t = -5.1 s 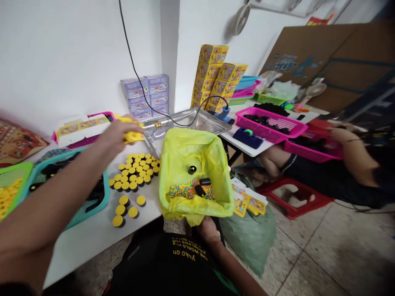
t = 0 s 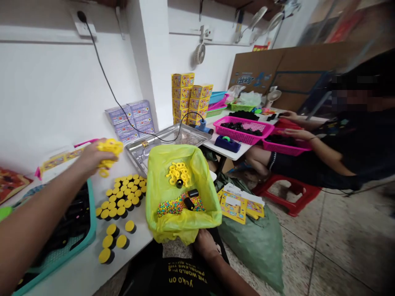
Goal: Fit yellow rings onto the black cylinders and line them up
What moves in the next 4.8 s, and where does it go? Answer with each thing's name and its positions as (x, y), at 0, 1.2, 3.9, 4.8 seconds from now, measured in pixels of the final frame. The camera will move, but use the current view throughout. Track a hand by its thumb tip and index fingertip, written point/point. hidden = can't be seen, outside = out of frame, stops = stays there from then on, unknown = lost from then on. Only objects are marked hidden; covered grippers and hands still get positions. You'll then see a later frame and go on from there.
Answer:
handful of yellow rings: (109, 154) (174, 176) hidden hidden
left hand: (121, 154)/(118, 147) (181, 262)/(171, 272) (151, 262)/(144, 271) (165, 220)/(164, 217)
right hand: (194, 236)/(191, 232) (203, 238)/(199, 237) unknown

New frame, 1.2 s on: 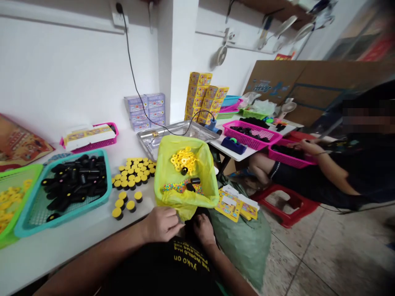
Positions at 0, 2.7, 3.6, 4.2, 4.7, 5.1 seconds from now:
black cylinder: (184, 171) (184, 171) (187, 168) (161, 182) (160, 180) (165, 176)
left hand: (181, 223)/(172, 230) (154, 224)/(147, 231) (173, 189)/(172, 187) (164, 182)/(162, 175) (165, 182)/(163, 177) (170, 179)/(167, 173)

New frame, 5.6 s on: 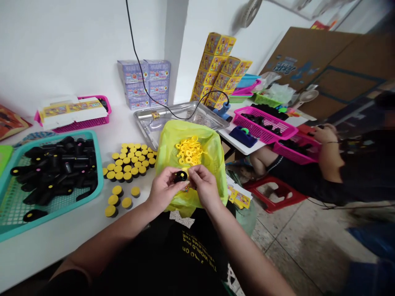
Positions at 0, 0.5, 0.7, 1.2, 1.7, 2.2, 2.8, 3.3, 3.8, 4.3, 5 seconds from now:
black cylinder: (180, 177) (182, 179) (181, 181) (179, 183) (175, 188) (169, 186) (168, 194) (148, 194) (144, 191) (142, 189) (142, 189)
yellow ring: (186, 173) (187, 177) (185, 177) (183, 181) (179, 185) (172, 181) (172, 193) hidden hidden hidden hidden
black cylinder: hidden hidden hidden hidden hidden hidden hidden (192, 184) (193, 172) (182, 184) (181, 184)
left hand: (187, 182)/(182, 174) (191, 184)/(185, 172) (192, 187)/(186, 173) (187, 186)/(183, 176) (183, 187)/(180, 178) (179, 188)/(175, 180) (175, 196)/(169, 182) (147, 192)/(147, 192) (146, 190)/(146, 190) (159, 201)/(165, 194) (160, 202)/(165, 194)
right hand: (189, 168)/(191, 174) (189, 172)/(190, 179) (188, 172)/(190, 178) (185, 173)/(184, 181) (180, 175)/(183, 182) (185, 179)/(179, 182) (168, 189)/(176, 186) (191, 175)/(191, 176) (193, 177)/(189, 173) (185, 186)/(183, 183) (183, 186)/(180, 183)

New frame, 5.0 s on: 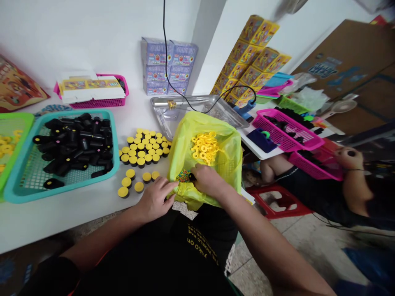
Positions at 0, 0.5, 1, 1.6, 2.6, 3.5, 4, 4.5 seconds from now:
black cylinder: (192, 177) (192, 172) (187, 167) (180, 170) (188, 178) (193, 180) hidden hidden
yellow ring: hidden hidden hidden (213, 160) (193, 176) (199, 179) (206, 184) (201, 178)
left hand: (172, 191)/(179, 184) (171, 190)/(176, 175) (193, 173)/(192, 166) (187, 176)/(183, 168) (198, 183)/(192, 176) (201, 184)/(198, 177) unknown
right hand: (195, 179)/(192, 176) (186, 178)/(187, 173) (197, 171)/(198, 166) (213, 161)/(210, 162) (198, 174)/(194, 171) (201, 172)/(199, 178) (208, 171)/(206, 177) (217, 176)/(200, 176)

